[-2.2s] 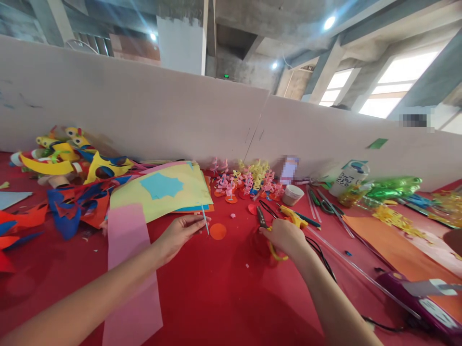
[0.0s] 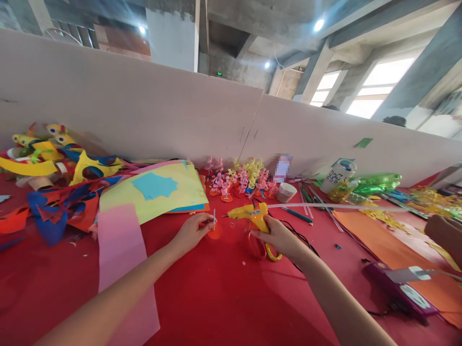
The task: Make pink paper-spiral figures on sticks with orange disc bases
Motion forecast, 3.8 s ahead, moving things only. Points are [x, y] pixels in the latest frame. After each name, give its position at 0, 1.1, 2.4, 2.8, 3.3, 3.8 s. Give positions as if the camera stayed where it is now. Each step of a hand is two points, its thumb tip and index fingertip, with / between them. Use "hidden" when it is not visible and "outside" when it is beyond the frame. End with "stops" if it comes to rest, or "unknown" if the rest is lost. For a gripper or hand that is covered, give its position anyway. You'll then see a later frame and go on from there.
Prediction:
thin blue stick: [214, 220] [229, 205] [228, 204] stops
yellow hot glue gun: [250, 214] [287, 204] [255, 213] stops
left hand: [215, 223]/[216, 226] [229, 211]/[228, 212] stops
right hand: [250, 231]/[257, 229] [281, 208]/[283, 222] [249, 223]/[250, 224] stops

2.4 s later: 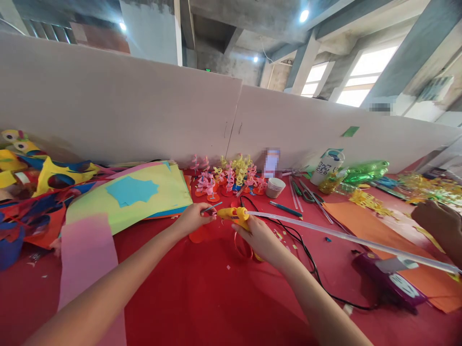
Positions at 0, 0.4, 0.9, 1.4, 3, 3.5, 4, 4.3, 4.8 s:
thin blue stick: [212, 207] [211, 206] [210, 206] [209, 206] [207, 210] [201, 227] [198, 221] [195, 215] [211, 228]
yellow hot glue gun: [236, 215] [237, 215] [237, 214] [238, 214] [281, 204] [277, 215] stops
small pink paper piece: [214, 216] [214, 217] [213, 216] [213, 216] [211, 220] [215, 235] [216, 233] [220, 231] [222, 227]
left hand: [216, 217]/[215, 217] [217, 217]/[215, 216] [216, 216]/[215, 216] [215, 217]/[214, 216] [214, 223]/[210, 220] [217, 240]/[213, 236] [214, 234]/[212, 223] [197, 215]/[207, 220] [216, 236]/[215, 235]
right hand: [234, 225]/[236, 226] [234, 225]/[236, 226] [234, 224]/[237, 225] [235, 224]/[237, 225] [275, 205]/[278, 221] [228, 224]/[226, 228] [220, 235]/[217, 233] [224, 231]/[227, 232] [222, 232]/[227, 226]

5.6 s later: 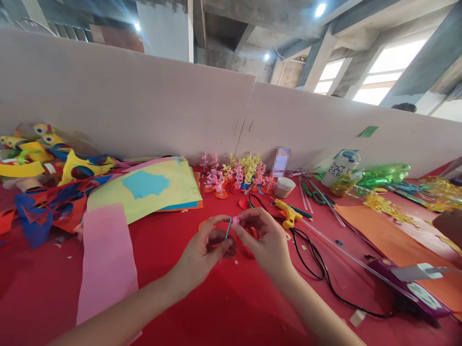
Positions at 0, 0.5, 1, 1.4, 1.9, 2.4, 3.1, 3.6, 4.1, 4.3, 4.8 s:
thin blue stick: [228, 230] [229, 233] [226, 242] [229, 230] [231, 232] [227, 246] [229, 245] [212, 217] [199, 209] [197, 210] [200, 212]
yellow hot glue gun: [288, 212] [288, 212] [288, 212] [288, 212] [288, 212] [288, 212] [288, 212] [291, 205] [292, 201] [292, 190] [229, 215]
small pink paper piece: [235, 221] [235, 222] [234, 220] [234, 220] [235, 222] [235, 225] [237, 222] [211, 201] [193, 191] [194, 199] [198, 197]
left hand: [233, 239]/[231, 222] [233, 239]/[232, 223] [234, 239]/[232, 221] [230, 238]/[230, 226] [231, 238]/[233, 236] [233, 242]/[235, 242] [234, 246]/[233, 248] [215, 221]/[213, 219] [202, 210]/[202, 211] [198, 210]/[199, 209] [200, 215]/[200, 219]
right hand: [235, 224]/[240, 221] [235, 225]/[238, 223] [235, 225]/[239, 222] [236, 223]/[234, 219] [235, 224]/[236, 225] [233, 225]/[235, 227] [236, 221]/[237, 225] [269, 203]/[272, 209] [287, 205]/[290, 213] [279, 199]/[280, 200] [232, 229]/[236, 225]

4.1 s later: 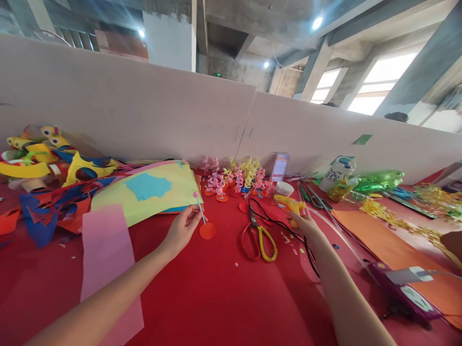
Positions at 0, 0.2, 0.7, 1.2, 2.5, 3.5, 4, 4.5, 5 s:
yellow hot glue gun: [291, 205] [290, 194] [230, 217] [225, 220] [223, 221] [223, 222] [253, 198] [279, 213] [280, 216]
small pink paper piece: [196, 194] [197, 201] [200, 200] [200, 201] [201, 202] [200, 202] [200, 202] [200, 202] [205, 204]
left hand: [204, 213]/[204, 214] [201, 213]/[201, 211] [202, 217]/[202, 221] [200, 217]/[201, 226] [200, 219]/[201, 226] [200, 219]/[201, 227] [200, 218]/[201, 225] [200, 218]/[201, 222] [204, 220]/[204, 220]
right hand: [285, 209]/[289, 217] [278, 203]/[279, 204] [233, 231]/[237, 228] [226, 228]/[236, 234] [226, 231]/[236, 235] [226, 232]/[237, 237] [253, 204]/[254, 216] [283, 208]/[289, 221] [207, 225]/[206, 224]

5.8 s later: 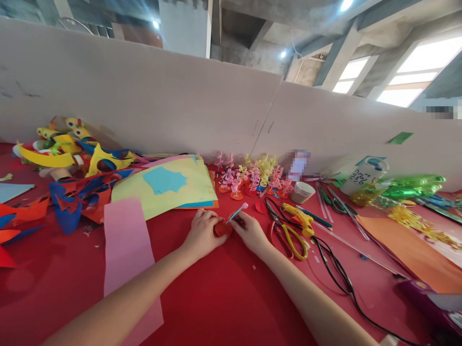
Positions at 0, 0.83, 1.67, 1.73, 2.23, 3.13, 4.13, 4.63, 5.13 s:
thin blue stick: [235, 214] [229, 216] [228, 213] stops
small pink paper piece: [245, 206] [234, 207] [230, 206] [229, 205] [229, 205] stops
left hand: [225, 233]/[226, 222] [227, 233]/[226, 224] [227, 217]/[228, 214] [227, 216]/[228, 214] [227, 215]/[226, 216] [224, 216]/[225, 214] stops

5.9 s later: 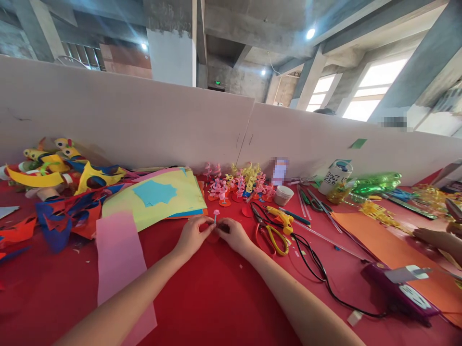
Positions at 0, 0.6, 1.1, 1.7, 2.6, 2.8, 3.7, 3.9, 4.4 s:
left hand: [214, 224]/[215, 224] [214, 224]/[214, 224] [214, 225]/[215, 223] [213, 224]/[213, 223] [214, 224]/[213, 224] [214, 224]/[213, 224] [216, 224]/[215, 222] [212, 220]/[214, 220] [177, 201]/[189, 204]
right hand: [216, 230]/[214, 229] [215, 230]/[213, 230] [218, 231]/[214, 229] [215, 230]/[213, 230] [216, 230]/[213, 231] [216, 230]/[213, 231] [219, 232]/[213, 226] [219, 233]/[213, 226] [222, 220]/[221, 222]

